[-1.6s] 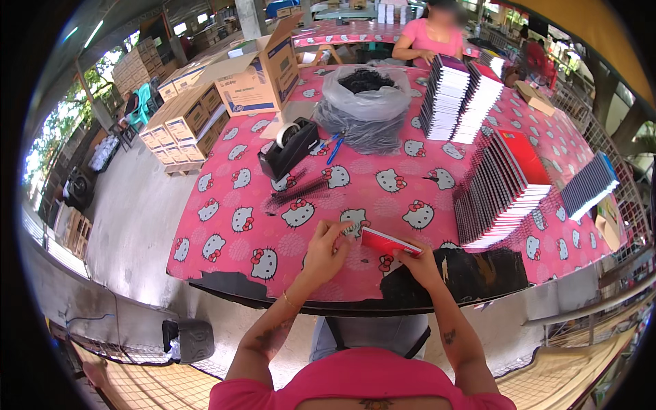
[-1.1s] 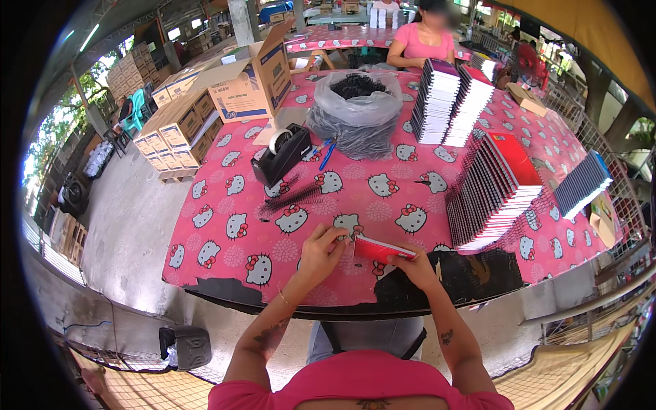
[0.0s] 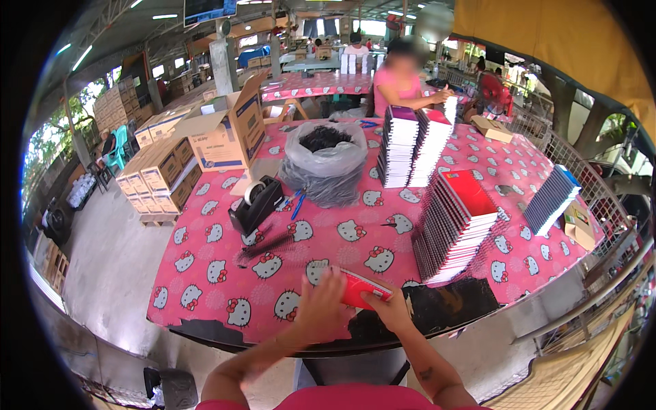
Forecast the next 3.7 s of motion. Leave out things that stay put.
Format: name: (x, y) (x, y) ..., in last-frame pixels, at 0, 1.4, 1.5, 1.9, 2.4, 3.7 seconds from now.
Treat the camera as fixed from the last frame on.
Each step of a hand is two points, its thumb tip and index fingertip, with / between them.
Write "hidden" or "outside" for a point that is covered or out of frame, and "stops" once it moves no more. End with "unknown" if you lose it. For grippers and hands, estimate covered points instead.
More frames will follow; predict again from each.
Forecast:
red spiral notebook: (361, 290) (362, 285) (378, 286) (367, 289) (380, 292) (476, 192)
left hand: (354, 309)/(337, 272) (384, 317)/(371, 279) (386, 307)/(373, 271) (379, 299)/(374, 274) (375, 288)/(376, 285) (437, 208)/(433, 196)
right hand: (360, 298)/(359, 286) (369, 293)/(366, 278) (370, 292)/(365, 277) (366, 297)/(363, 282) (391, 296)/(391, 286) (491, 245)/(476, 242)

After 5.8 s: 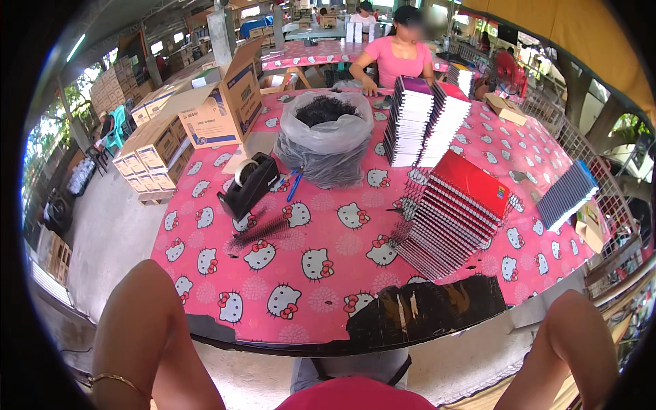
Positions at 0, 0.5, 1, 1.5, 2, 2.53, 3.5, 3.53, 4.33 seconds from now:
blue-handled cutting pliers: (293, 183) (293, 183) (293, 183) (285, 178) (421, 227) (423, 225) (420, 226) (419, 226) (420, 233)
right hand: outside/(537, 406) (493, 408)/(492, 389) (493, 342)/(494, 303) (561, 141)/(552, 89) (413, 174)/(408, 166) (417, 169)/(418, 162) (412, 182)/(423, 174) (411, 181)/(422, 173) (412, 186)/(418, 179)

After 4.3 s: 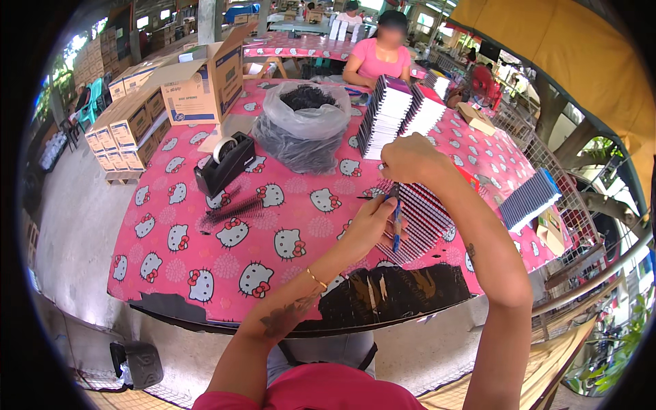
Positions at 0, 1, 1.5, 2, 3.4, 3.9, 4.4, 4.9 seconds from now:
blue-handled cutting pliers: (396, 215) (390, 221) (390, 224) (389, 229) (387, 233) (385, 235) (384, 241) (384, 244)
left hand: (393, 198)/(400, 208) (390, 205)/(396, 214) (390, 208)/(395, 216) (386, 210)/(391, 219) (385, 216)/(390, 223) (383, 218)/(387, 226) (383, 224)/(386, 231) (384, 228)/(387, 235)
right hand: (391, 171)/(397, 166) (387, 183)/(390, 177) (386, 180)/(390, 180) (381, 183)/(382, 183) (381, 191)/(379, 189) (378, 193)/(378, 191) (373, 198)/(376, 193) (374, 198)/(374, 196)

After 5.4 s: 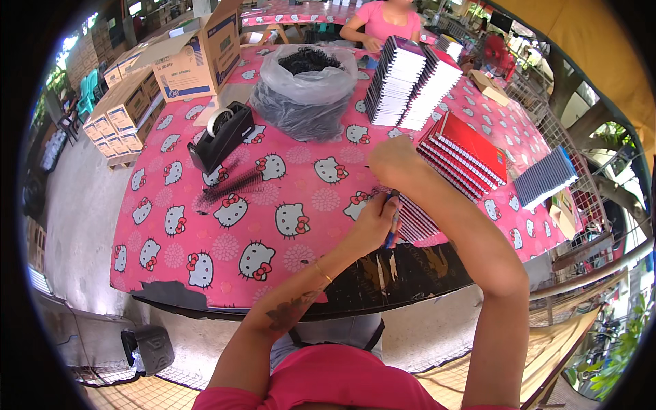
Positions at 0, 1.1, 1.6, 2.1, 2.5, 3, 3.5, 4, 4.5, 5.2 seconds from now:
blue-handled cutting pliers: (393, 218) (389, 222) (389, 223) (389, 226) (388, 224) (386, 226) (383, 228) (382, 230) stops
left hand: (397, 201)/(398, 210) (388, 207)/(391, 213) (390, 207)/(393, 214) (391, 211)/(393, 217) (391, 207)/(394, 214) (389, 209)/(391, 217) (387, 210)/(388, 219) (382, 216)/(385, 225) stops
right hand: (383, 171)/(385, 171) (381, 175)/(382, 175) (385, 178)/(385, 177) (384, 174)/(386, 175) (379, 181)/(380, 179) (374, 181)/(376, 180) (374, 182)/(375, 183) (372, 184)/(374, 184) (372, 189)/(373, 187) (369, 188)/(369, 184)

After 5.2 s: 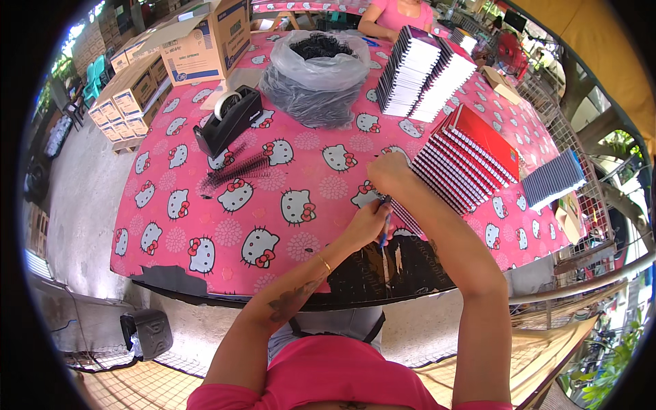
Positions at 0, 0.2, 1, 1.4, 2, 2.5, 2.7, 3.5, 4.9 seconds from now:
blue-handled cutting pliers: (384, 221) (382, 222) (382, 221) (384, 224) (383, 228) (377, 226) (333, 199) (302, 190) (420, 176)
left hand: (388, 205)/(389, 215) (387, 209)/(388, 218) (383, 205)/(385, 215) (381, 207)/(383, 217) (381, 209)/(384, 219) (376, 206)/(377, 217) (330, 184)/(334, 194) (309, 178)/(313, 179) (411, 155)/(418, 163)
right hand: (378, 178)/(378, 174) (378, 179)/(376, 175) (378, 183)/(376, 179) (377, 184)/(375, 182) (374, 187)/(374, 183) (362, 184)/(362, 179) (335, 149)/(334, 147) (431, 171)/(441, 123) (451, 158)/(450, 112)

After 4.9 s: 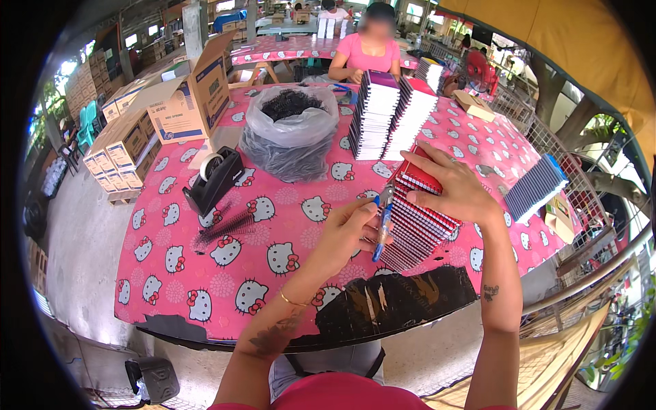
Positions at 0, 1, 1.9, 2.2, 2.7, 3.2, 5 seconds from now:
blue-handled cutting pliers: (384, 220) (378, 227) (376, 232) (374, 236) (372, 238) (369, 225) (364, 239)
left hand: (371, 203)/(383, 208) (366, 214)/(376, 209) (366, 224)/(374, 220) (366, 226)/(374, 220) (365, 227)/(374, 228) (364, 232)/(367, 229) (361, 243)/(363, 243)

